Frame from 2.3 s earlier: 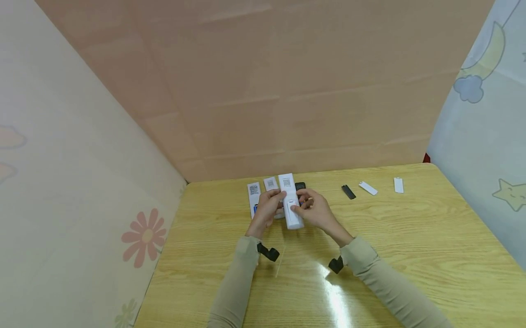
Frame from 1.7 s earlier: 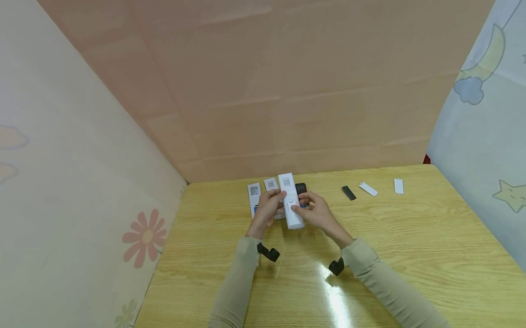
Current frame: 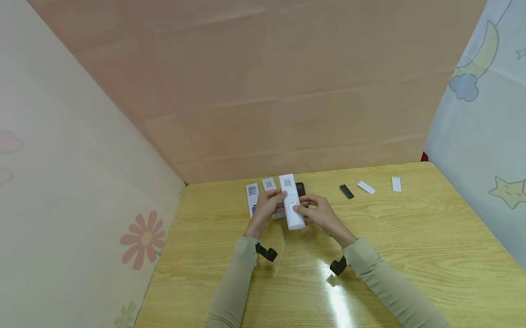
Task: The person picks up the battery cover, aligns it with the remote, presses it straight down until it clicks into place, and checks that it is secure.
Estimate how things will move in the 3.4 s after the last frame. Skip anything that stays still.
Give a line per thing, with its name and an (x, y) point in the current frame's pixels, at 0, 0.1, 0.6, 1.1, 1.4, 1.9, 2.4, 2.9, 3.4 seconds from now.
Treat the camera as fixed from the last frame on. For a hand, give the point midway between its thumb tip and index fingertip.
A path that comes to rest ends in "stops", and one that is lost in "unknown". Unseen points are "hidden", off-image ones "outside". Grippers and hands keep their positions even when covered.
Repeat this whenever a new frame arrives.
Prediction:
white remote control: (292, 201) (292, 202) (292, 202) (291, 202) (290, 202) (283, 201) (271, 203) (262, 203) (255, 201)
white battery cover: (294, 211) (294, 212) (294, 212) (294, 212) (293, 212) (286, 211) (274, 213) (264, 214) (257, 211)
left hand: (290, 193) (290, 193) (290, 193) (289, 192) (289, 192) (282, 192) (268, 195) (259, 195) (250, 193)
right hand: (300, 206) (300, 206) (301, 206) (301, 206) (300, 206) (293, 207) (280, 215) (272, 217) (265, 214)

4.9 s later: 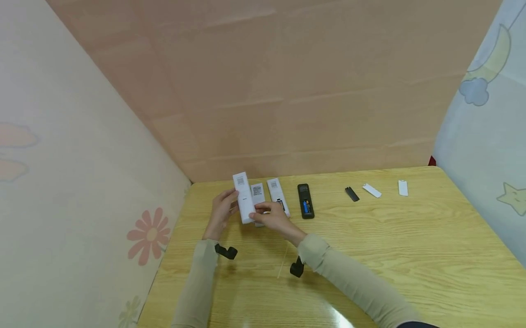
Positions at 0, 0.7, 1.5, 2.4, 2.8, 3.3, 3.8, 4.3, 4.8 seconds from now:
white remote control: (244, 198) (237, 200) (236, 205) (235, 211) stops
white battery cover: (247, 208) (239, 210) (237, 214) (236, 219) stops
left hand: (240, 191) (233, 195) (231, 199) (231, 207) (232, 207) (232, 208) (233, 209) (233, 209) (232, 205)
right hand: (254, 213) (246, 214) (244, 217) (242, 221) (242, 221) (243, 223) (242, 223) (242, 223) (245, 220)

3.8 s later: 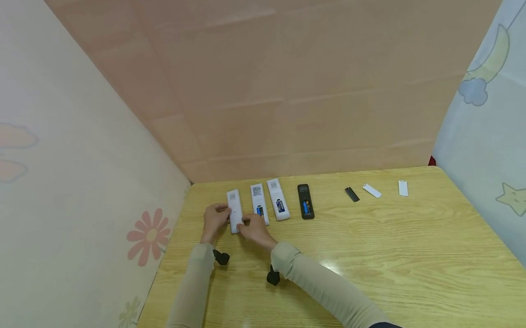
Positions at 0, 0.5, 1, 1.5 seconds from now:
left hand: (232, 210) (232, 210) (232, 205) (243, 199)
right hand: (242, 224) (242, 223) (245, 220) (257, 212)

